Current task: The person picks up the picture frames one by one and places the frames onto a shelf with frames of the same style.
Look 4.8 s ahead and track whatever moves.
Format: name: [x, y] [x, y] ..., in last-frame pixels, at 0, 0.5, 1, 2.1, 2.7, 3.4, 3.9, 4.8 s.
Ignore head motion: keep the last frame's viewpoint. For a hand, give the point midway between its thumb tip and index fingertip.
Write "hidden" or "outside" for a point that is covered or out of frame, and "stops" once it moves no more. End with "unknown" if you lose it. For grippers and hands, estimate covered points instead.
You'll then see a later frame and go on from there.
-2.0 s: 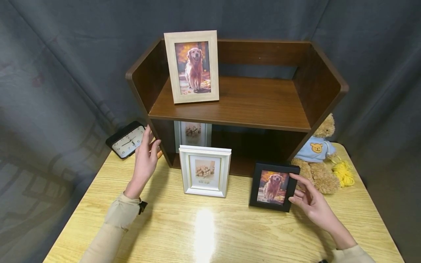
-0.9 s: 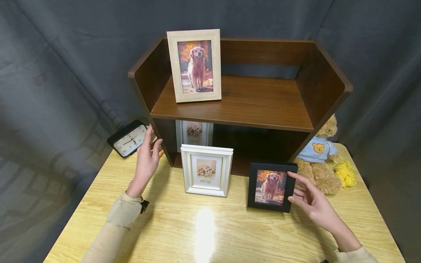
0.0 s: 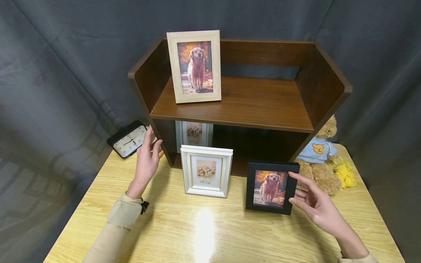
black picture frame with dog photo: [271, 188] [271, 187] [272, 183] [277, 168] [281, 160] [283, 142] [286, 124] [286, 101]
right hand: [294, 188] [295, 188] [297, 182] [307, 170] [311, 163] [316, 144] [321, 126] [321, 99]

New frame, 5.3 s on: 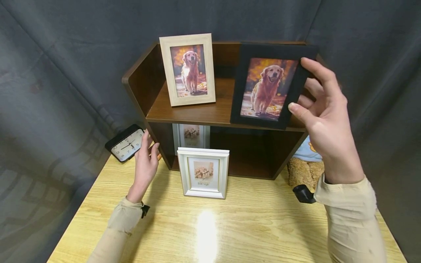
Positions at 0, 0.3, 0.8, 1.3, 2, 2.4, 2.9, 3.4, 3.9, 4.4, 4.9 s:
black picture frame with dog photo: [270, 87] [268, 82] [264, 75] stops
right hand: [302, 82] [298, 74] [294, 67] [292, 66] [290, 69] [287, 71] [293, 69] [298, 86] [300, 115] [292, 141] [266, 163]

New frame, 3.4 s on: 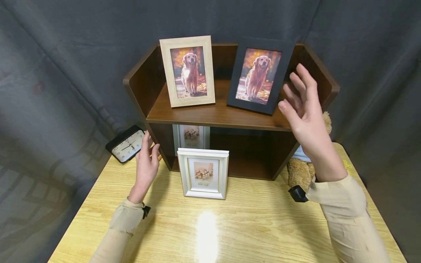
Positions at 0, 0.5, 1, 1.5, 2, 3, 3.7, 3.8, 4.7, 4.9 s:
right hand: [292, 83] [295, 109] [289, 134] [265, 157] [246, 174] [228, 183] [224, 180] stops

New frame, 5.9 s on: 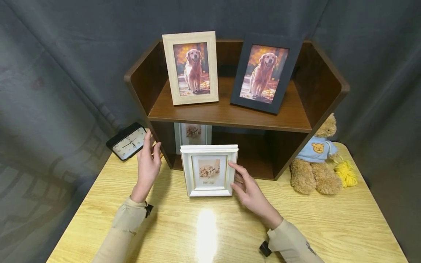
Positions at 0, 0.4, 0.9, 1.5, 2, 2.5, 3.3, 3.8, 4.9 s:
white picture frame with flower print: [209, 171] [215, 167] [227, 160] [238, 150] [243, 145] [245, 143] stops
right hand: [233, 176] [238, 172] [250, 165] [261, 153] [266, 146] [267, 144] [269, 141] [267, 140] [283, 160]

